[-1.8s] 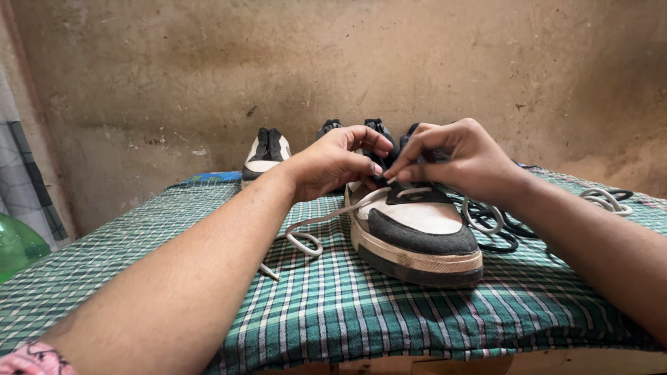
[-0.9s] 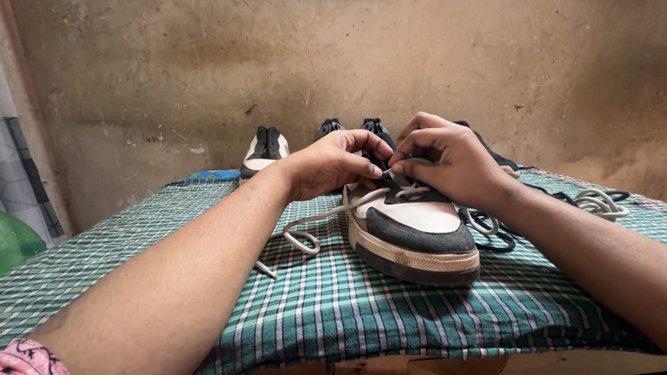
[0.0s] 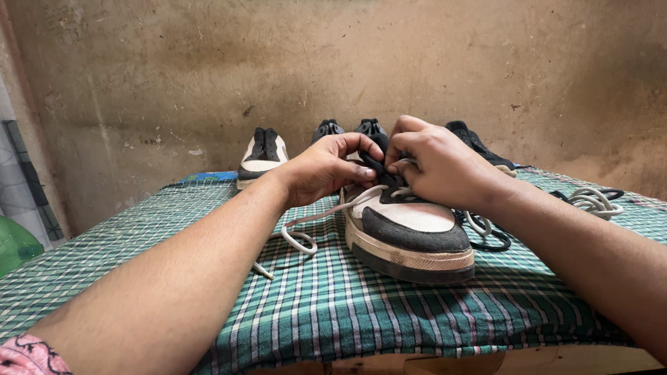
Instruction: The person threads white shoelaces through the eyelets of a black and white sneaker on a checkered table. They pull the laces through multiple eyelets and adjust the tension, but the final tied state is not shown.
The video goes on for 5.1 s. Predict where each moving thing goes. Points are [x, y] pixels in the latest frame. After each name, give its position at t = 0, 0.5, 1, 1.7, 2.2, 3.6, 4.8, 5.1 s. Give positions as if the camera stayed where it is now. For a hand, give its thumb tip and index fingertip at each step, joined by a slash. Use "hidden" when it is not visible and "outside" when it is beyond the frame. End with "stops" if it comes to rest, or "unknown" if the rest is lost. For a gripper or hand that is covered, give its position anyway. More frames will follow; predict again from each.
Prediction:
left hand: [372, 172]/[379, 157] [371, 162]/[361, 139] [371, 166]/[368, 167] [369, 166]/[371, 169] [359, 161]/[356, 165] [368, 163]/[366, 166] [378, 176]/[374, 174] [366, 173]/[369, 175]
right hand: [401, 169]/[394, 166] [395, 169]/[395, 164] [393, 170]/[392, 167] [409, 143]/[396, 141] [411, 155]/[393, 148] [405, 144]/[389, 145] stops

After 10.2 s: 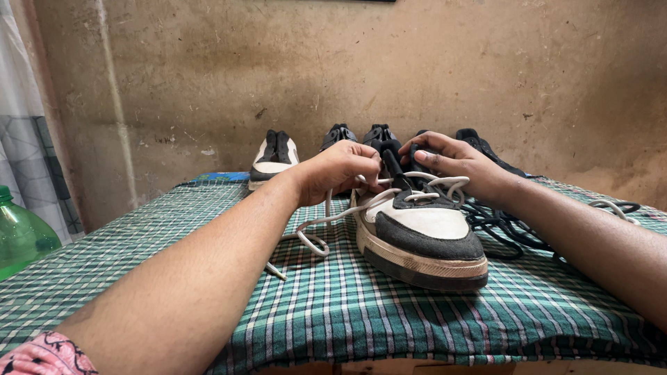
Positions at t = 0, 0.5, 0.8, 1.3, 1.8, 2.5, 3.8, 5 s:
left hand: [378, 174]/[375, 179] [385, 180]/[381, 182] [386, 172]/[387, 176] [384, 179]/[385, 181] [393, 170]/[384, 178] [387, 166]/[389, 173] [388, 182]/[386, 184] [389, 183]/[388, 183]

